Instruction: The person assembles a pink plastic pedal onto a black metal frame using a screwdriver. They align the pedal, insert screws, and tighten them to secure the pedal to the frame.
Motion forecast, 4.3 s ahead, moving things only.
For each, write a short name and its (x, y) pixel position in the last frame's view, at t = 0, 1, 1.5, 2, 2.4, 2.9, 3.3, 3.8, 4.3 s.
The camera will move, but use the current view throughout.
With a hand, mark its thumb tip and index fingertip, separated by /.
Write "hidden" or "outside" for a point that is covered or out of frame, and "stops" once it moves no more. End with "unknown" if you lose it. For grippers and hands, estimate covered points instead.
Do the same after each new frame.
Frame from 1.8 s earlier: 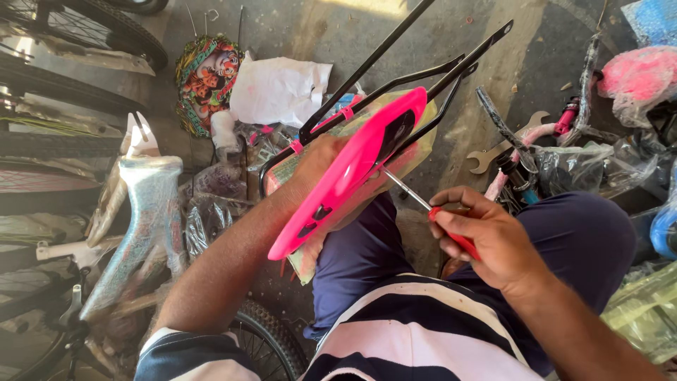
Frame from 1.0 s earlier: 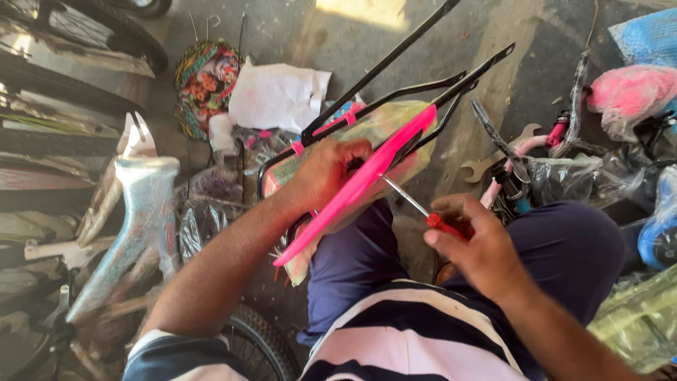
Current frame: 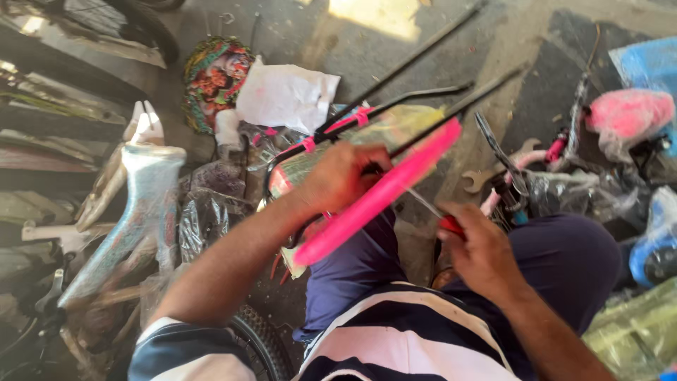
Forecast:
black metal rack with pink plastic pedals: (376, 175) (362, 194) (398, 88) (450, 79) (448, 97) (412, 154) (411, 191) (394, 190) (367, 189)
red-handled screwdriver: (444, 219) (421, 155) (463, 124) (622, 85) (618, 197) hidden hidden hidden (405, 176)
left hand: (380, 180)/(385, 171) (321, 145)/(300, 121) (366, 81)/(373, 57) (392, 29)/(406, 9) outside (412, 79)/(454, 62) (443, 120)/(462, 110) (391, 136)/(408, 127) (330, 168)/(376, 159)
right hand: (442, 232)/(446, 211) (407, 160)/(412, 143) (449, 117)/(456, 92) (576, 89)/(573, 62) (543, 283)/(547, 154) (416, 258)/(387, 178) (404, 190)/(398, 145) (404, 190)/(405, 160) (381, 190)/(378, 175)

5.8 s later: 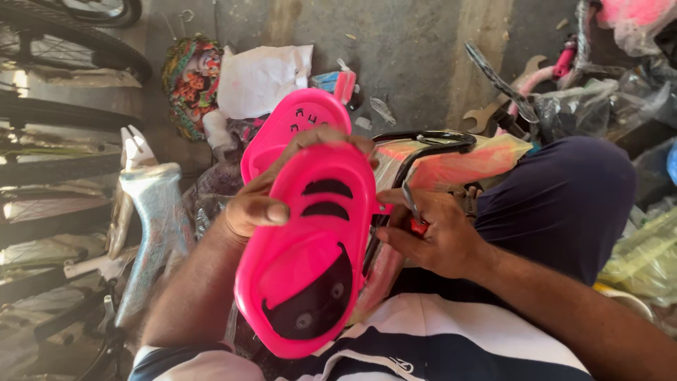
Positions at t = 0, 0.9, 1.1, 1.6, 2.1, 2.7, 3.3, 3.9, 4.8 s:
black metal rack with pink plastic pedals: (349, 217) (376, 222) (366, 226) (362, 229) (368, 232) stops
red-handled screwdriver: (416, 217) (430, 244) (420, 245) (434, 238) (430, 246) (471, 231) (462, 267) (456, 268) (464, 270)
left hand: (280, 212)/(337, 138) (319, 203)/(383, 165) (328, 215)/(371, 176) (366, 216)/(380, 211) (375, 242)/(388, 212) (371, 236)/(386, 205) (379, 235)/(386, 209) (379, 236)/(388, 210) (380, 235)/(394, 205)
right hand: (384, 235)/(379, 199) (405, 229)/(406, 215) (397, 236)/(398, 221) (403, 234)/(406, 221) (395, 242)/(401, 222) (468, 255)/(464, 223) (490, 303)/(475, 266) (494, 299)/(473, 259) (501, 306)/(482, 271)

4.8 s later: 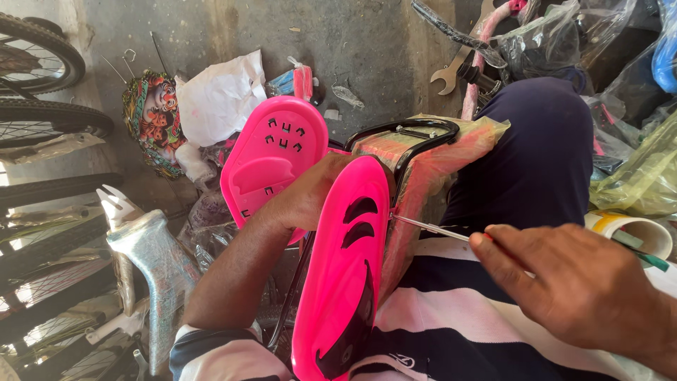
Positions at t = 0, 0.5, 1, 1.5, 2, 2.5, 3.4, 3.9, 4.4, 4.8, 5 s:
red-handled screwdriver: (465, 238) (483, 249) (478, 252) (480, 246) (481, 245) (471, 249) (471, 252) (489, 261) (489, 250) (489, 260) (489, 253)
left hand: (374, 222)/(383, 189) (375, 229)/(387, 199) (376, 229)/(386, 196) (376, 228)/(387, 200) (376, 228)/(390, 202) (378, 230)/(390, 202) (380, 230)/(393, 202) (378, 231)/(395, 202) (378, 232)/(393, 202) stops
right hand: (510, 266)/(482, 235) (499, 259)/(490, 235) (504, 266)/(482, 233) (497, 268)/(483, 226) (504, 275)/(490, 244) (501, 280)/(477, 243) (504, 274)/(480, 230) (497, 274)/(485, 243) (520, 276)/(496, 249) (499, 276)/(485, 242) (512, 273)/(492, 242)

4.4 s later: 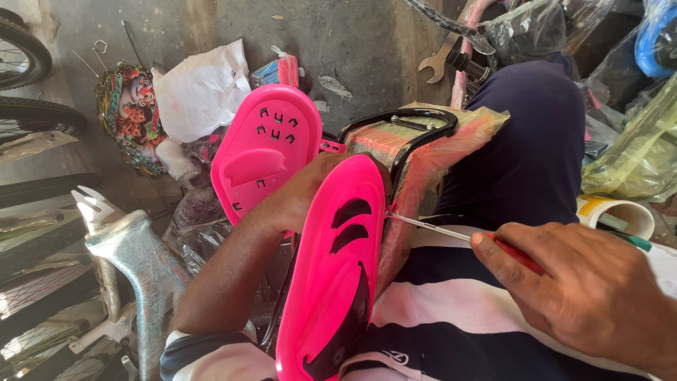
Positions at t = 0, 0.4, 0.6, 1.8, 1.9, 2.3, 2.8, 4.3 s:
red-handled screwdriver: (478, 240) (478, 249) (479, 243) (477, 258) (479, 249) (479, 255) (480, 247) (484, 252)
right hand: (509, 265)/(486, 239) (488, 265)/(474, 232) (502, 262)/(482, 233) (491, 280)/(480, 241) (494, 265)/(486, 238) (481, 274)/(472, 244) (492, 266)/(480, 239) (491, 269)/(483, 244)

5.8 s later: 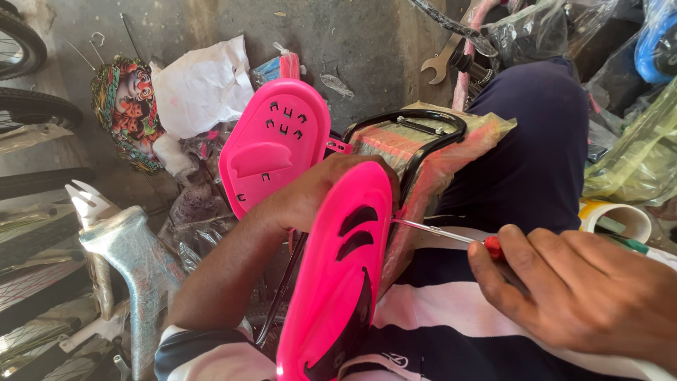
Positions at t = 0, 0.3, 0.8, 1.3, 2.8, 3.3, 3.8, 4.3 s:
black metal rack with pink plastic pedals: (368, 224) (367, 219) (371, 208) (422, 171) (441, 133) (464, 119) (463, 116) (462, 125)
red-handled screwdriver: (487, 246) (472, 237) (498, 193) (439, 53) (483, 67) (516, 29) (459, 57) (487, 96)
left hand: (374, 227)/(388, 197) (374, 224)/(388, 196) (375, 208)/(388, 183) (359, 162)/(365, 137) (452, 155)/(441, 148) (453, 142)/(457, 123) (465, 146)/(468, 148) (465, 143)/(471, 138)
right hand: (499, 262)/(480, 237) (497, 267)/(477, 228) (494, 211)/(489, 177) (458, 89)/(460, 75) (479, 83)/(487, 71) (501, 45)/(515, 27) (452, 82)/(452, 49) (482, 119)/(486, 99)

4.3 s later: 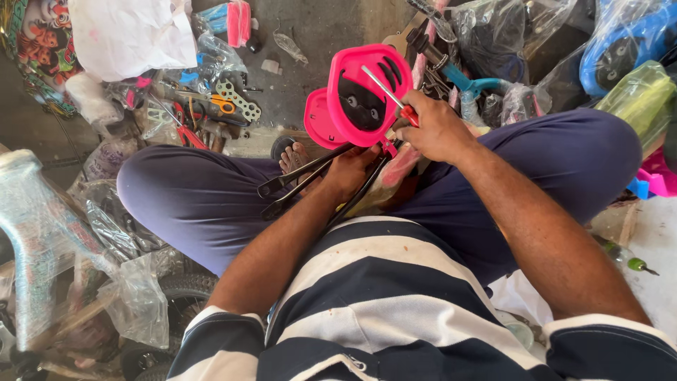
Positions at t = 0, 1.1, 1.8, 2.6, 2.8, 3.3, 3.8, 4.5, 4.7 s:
red-handled screwdriver: (404, 109) (391, 124) (399, 128) (396, 131) (396, 130) (401, 131) (439, 136) (427, 131) (428, 132)
right hand: (396, 133)/(403, 112) (381, 141)/(394, 119) (386, 150)/(397, 129) (388, 152)/(401, 141) (384, 152)/(400, 143) (386, 154)/(401, 146) (443, 143)/(443, 127) (432, 138)/(429, 125) (430, 137)/(431, 125)

